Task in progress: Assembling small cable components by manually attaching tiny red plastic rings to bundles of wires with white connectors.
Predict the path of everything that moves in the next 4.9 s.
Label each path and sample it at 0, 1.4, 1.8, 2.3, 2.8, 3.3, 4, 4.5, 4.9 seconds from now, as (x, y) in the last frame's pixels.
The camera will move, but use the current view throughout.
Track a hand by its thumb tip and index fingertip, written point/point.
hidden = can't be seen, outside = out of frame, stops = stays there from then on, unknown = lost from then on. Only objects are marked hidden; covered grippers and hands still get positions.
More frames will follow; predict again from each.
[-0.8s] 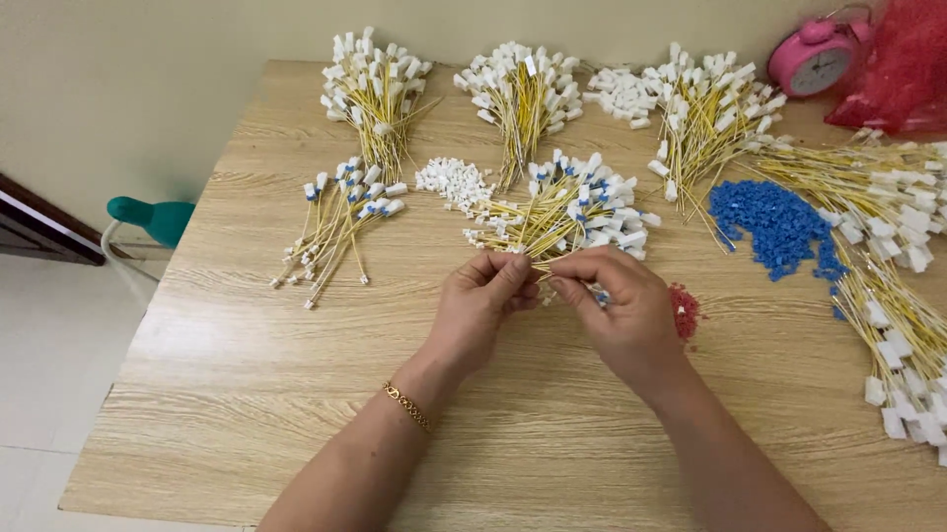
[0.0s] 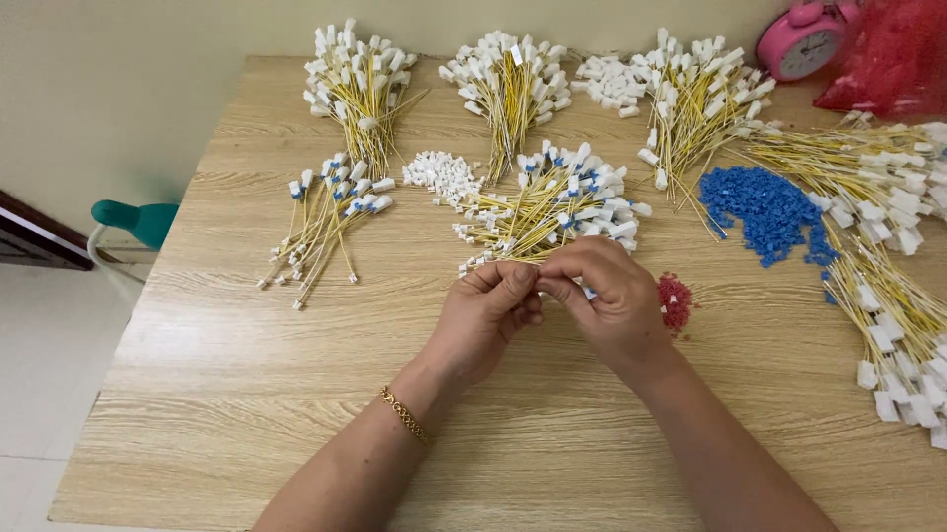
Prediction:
yellow wire with white and blue connector: (545, 284) (290, 224) (293, 213) stops
yellow wire with white and blue connector: hidden hidden hidden hidden (529, 257) (548, 258) (559, 282) stops
left hand: (520, 269)/(533, 275) (269, 224)/(267, 229) (396, 237)/(391, 225) (492, 253)/(484, 245) (496, 252)/(490, 240) (515, 260)/(519, 248) (533, 282)/(535, 253) (525, 279)/(527, 247) (535, 283)/(538, 259)
right hand: (541, 283)/(546, 271) (720, 334)/(720, 312) (697, 341)/(703, 327) (690, 331)/(697, 327) (617, 255)/(607, 247) (559, 275)/(560, 264) (551, 287)/(558, 275) (555, 290)/(545, 276) (553, 287)/(548, 278)

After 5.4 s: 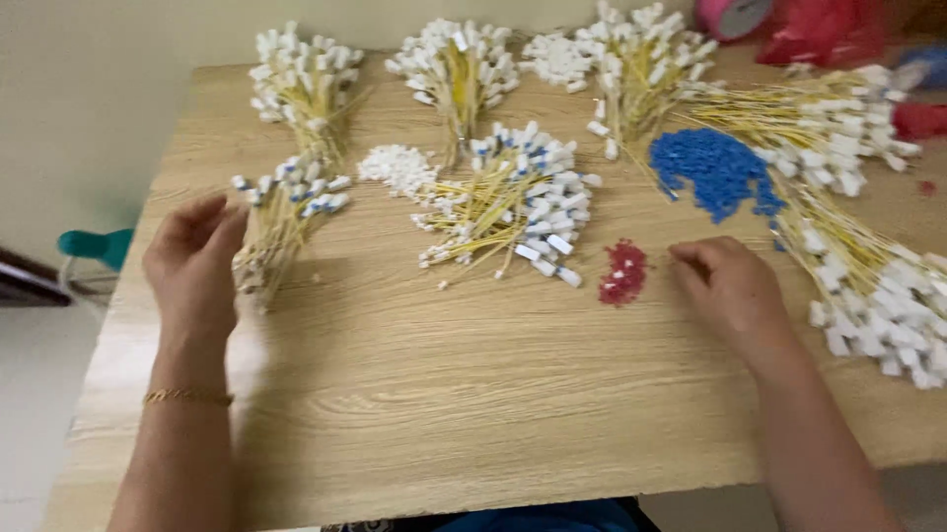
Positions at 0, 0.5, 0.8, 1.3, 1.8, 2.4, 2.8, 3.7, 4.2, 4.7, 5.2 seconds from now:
yellow wire with white and blue connector: hidden (494, 263) (479, 263) (491, 251) (495, 260) (498, 268) (500, 271) (471, 216) (276, 241) hidden hidden
left hand: (236, 215)/(223, 202) (421, 293)/(412, 284) (449, 292)/(437, 290) (458, 253)/(455, 251) (471, 265)/(478, 253) (471, 265)/(473, 249) (477, 267)/(480, 248) (402, 222)/(398, 200) (288, 260)/(278, 247) (502, 279)/(489, 280) (474, 256)/(469, 248)
right hand: (680, 261)/(678, 247) (655, 275)/(659, 267) (661, 266)/(669, 261) (541, 253)/(536, 240) (493, 261)/(488, 248) (492, 270)/(487, 259) (497, 274)/(496, 263) (541, 231)/(538, 202) (672, 277)/(670, 257) (671, 273)/(662, 257) (707, 290)/(703, 276)

